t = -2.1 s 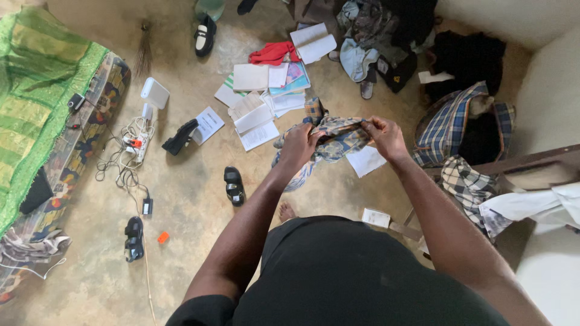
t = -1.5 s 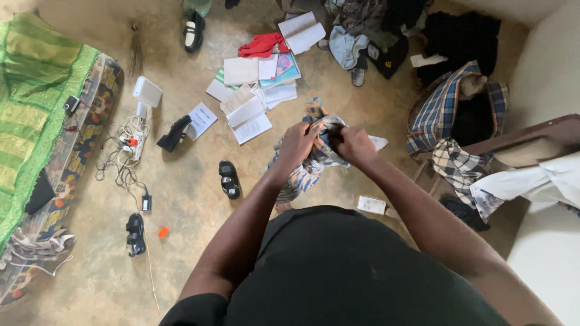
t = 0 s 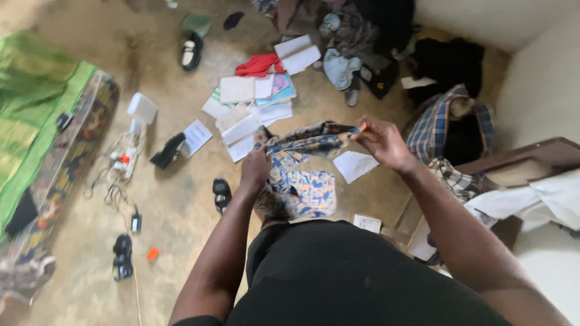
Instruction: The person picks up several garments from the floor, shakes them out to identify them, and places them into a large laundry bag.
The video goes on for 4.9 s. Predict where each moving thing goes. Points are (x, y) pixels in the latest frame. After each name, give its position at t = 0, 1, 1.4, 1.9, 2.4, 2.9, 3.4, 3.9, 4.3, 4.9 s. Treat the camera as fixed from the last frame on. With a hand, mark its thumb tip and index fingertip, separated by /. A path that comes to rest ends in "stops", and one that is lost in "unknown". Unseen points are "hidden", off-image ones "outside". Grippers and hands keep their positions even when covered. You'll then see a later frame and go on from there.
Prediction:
blue and orange patterned shirt: (302, 174) (315, 112) (329, 102) (307, 64) (288, 30) (289, 14) (302, 19) (310, 39) (294, 31) (280, 46)
left hand: (271, 153)/(268, 148) (280, 116)/(279, 113) (296, 104)/(290, 94) (311, 33)/(323, 21) outside outside (307, 8)/outside (320, 28)/(327, 8) outside outside
right hand: (353, 136)/(356, 130) (372, 114)/(368, 116) (400, 105)/(402, 104) (324, 87)/(326, 60) (332, 31)/(333, 30) outside (321, 8)/outside (327, 44)/(337, 33) (321, 72)/(337, 55) (316, 68)/(320, 66)

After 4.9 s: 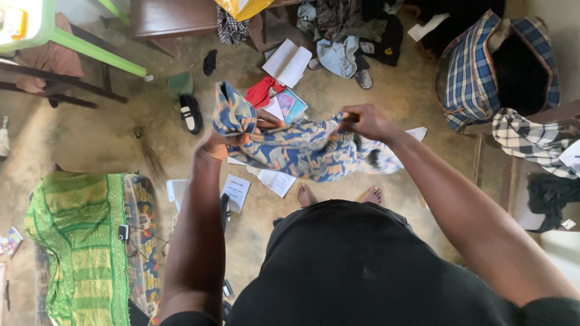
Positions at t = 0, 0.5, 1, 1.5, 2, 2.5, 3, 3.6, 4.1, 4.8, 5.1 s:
blue and orange patterned shirt: (299, 145) (289, 152) (297, 126) (369, 134) (399, 185) (369, 206) (367, 185) (395, 165) (383, 193) (369, 200) (372, 200)
left hand: (248, 145)/(270, 121) (240, 141)/(247, 119) (251, 120)/(236, 102) (315, 187)/(327, 155) (366, 222)/(376, 220) (355, 192)/(371, 213) (353, 171)/(364, 163) (361, 153)/(383, 174) (352, 191)/(361, 198) (358, 179)/(361, 190) (331, 217)/(337, 188)
right hand: (339, 127)/(341, 120) (333, 140)/(328, 131) (372, 130)/(372, 120) (459, 96)/(456, 90) (395, 140)/(393, 137) (402, 229)/(377, 203) (415, 212)/(385, 204) (434, 159)/(425, 159) (374, 194)/(364, 169) (379, 210)/(373, 199) (415, 226)/(400, 191)

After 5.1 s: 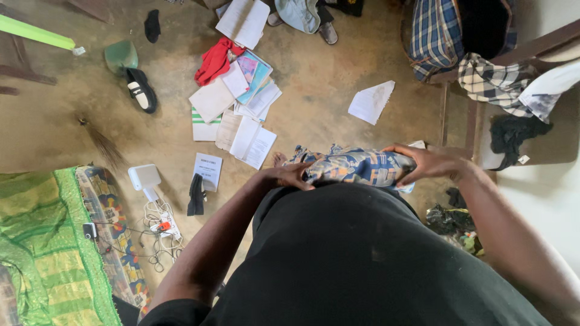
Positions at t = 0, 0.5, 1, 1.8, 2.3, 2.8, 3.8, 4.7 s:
blue and orange patterned shirt: (353, 168) (351, 153) (346, 172) (341, 153) (336, 105) (299, 69) (385, 35) outside
left hand: (315, 190)/(317, 161) (306, 141)/(311, 150) (308, 157)/(299, 149) (307, 132)/(301, 152) (286, 103)/(264, 114) (260, 79)/(288, 64) (359, 41)/(354, 16) outside/(433, 1)
right hand: (396, 189)/(379, 156) (380, 135)/(376, 134) (370, 156)/(375, 149) (369, 149)/(365, 146) (372, 105)/(373, 93) (335, 82)/(332, 70) (406, 36)/(390, 24) outside

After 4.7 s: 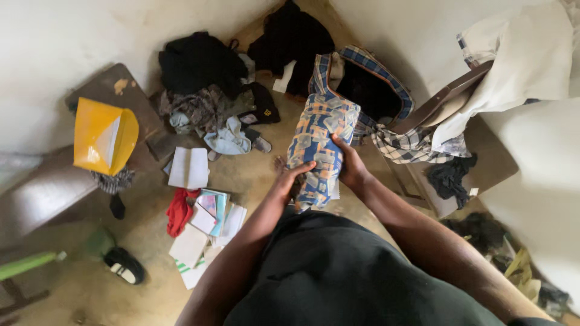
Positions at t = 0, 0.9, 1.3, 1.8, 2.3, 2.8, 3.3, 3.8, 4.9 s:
blue and orange patterned shirt: (320, 148) (341, 60) (344, 77) (339, 84) (360, 83) stops
black trousers: (201, 63) (201, 63) (201, 63) (201, 63) (201, 63) (201, 63) (201, 63) (201, 63) (199, 43)
left hand: (314, 162)/(318, 162) (313, 65)/(313, 69) (318, 83)/(319, 83) (314, 86)/(314, 84) (318, 53)/(317, 54) (240, 82)/(244, 84) (187, 125)/(199, 123) (171, 102)/(182, 101) (188, 99)/(203, 103)
right hand: (335, 135)/(320, 138) (352, 60)/(345, 62) (353, 67)/(349, 71) (340, 84)/(344, 87) (339, 47)/(342, 49) (288, 32)/(288, 34) (232, 71)/(232, 71) (195, 64)/(198, 65) (173, 39)/(182, 44)

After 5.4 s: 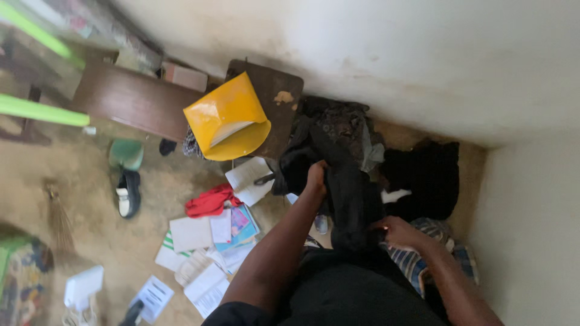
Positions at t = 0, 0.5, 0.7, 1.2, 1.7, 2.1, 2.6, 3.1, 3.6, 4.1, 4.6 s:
black trousers: (340, 186) (359, 226) (373, 262) (395, 313) outside outside outside outside outside outside outside
left hand: (329, 161)/(335, 161) (365, 292)/(371, 272) (367, 301)/(375, 279) (341, 320)/(362, 295) outside/(401, 322) outside outside outside outside outside outside
right hand: (382, 238)/(375, 232) (420, 292)/(420, 262) outside/(412, 315) outside outside outside outside outside outside outside outside

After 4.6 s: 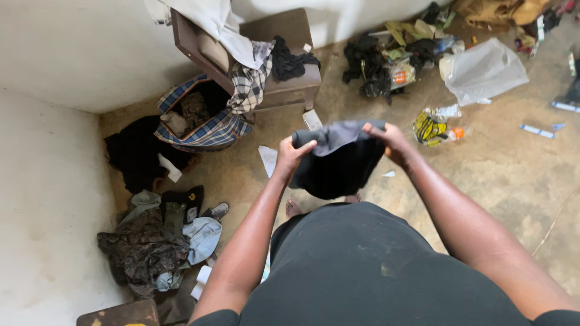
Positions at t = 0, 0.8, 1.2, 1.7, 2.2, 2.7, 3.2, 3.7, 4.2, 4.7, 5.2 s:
black trousers: (337, 158) (279, 150) (283, 157) (296, 139) (310, 142) (315, 153) (319, 150) (307, 150) (331, 159) (340, 210) (361, 204)
left hand: (315, 143)/(313, 139) (239, 139)/(251, 132) (235, 146)/(240, 142) (254, 145)/(265, 139) (283, 143)/(281, 134) (281, 137)/(266, 129) (291, 151)/(280, 142) (344, 176)/(341, 163) (315, 176)/(309, 156) (322, 154)/(337, 151) (351, 196)/(357, 190)
right hand: (370, 127)/(367, 130) (310, 156)/(301, 136) (313, 155)/(304, 145) (346, 127)/(334, 120) (346, 140)/(345, 123) (351, 141)/(367, 112) (351, 136)/(358, 124) (330, 131)/(333, 131) (350, 171)/(334, 160) (371, 224)/(364, 215) (363, 182)/(368, 169)

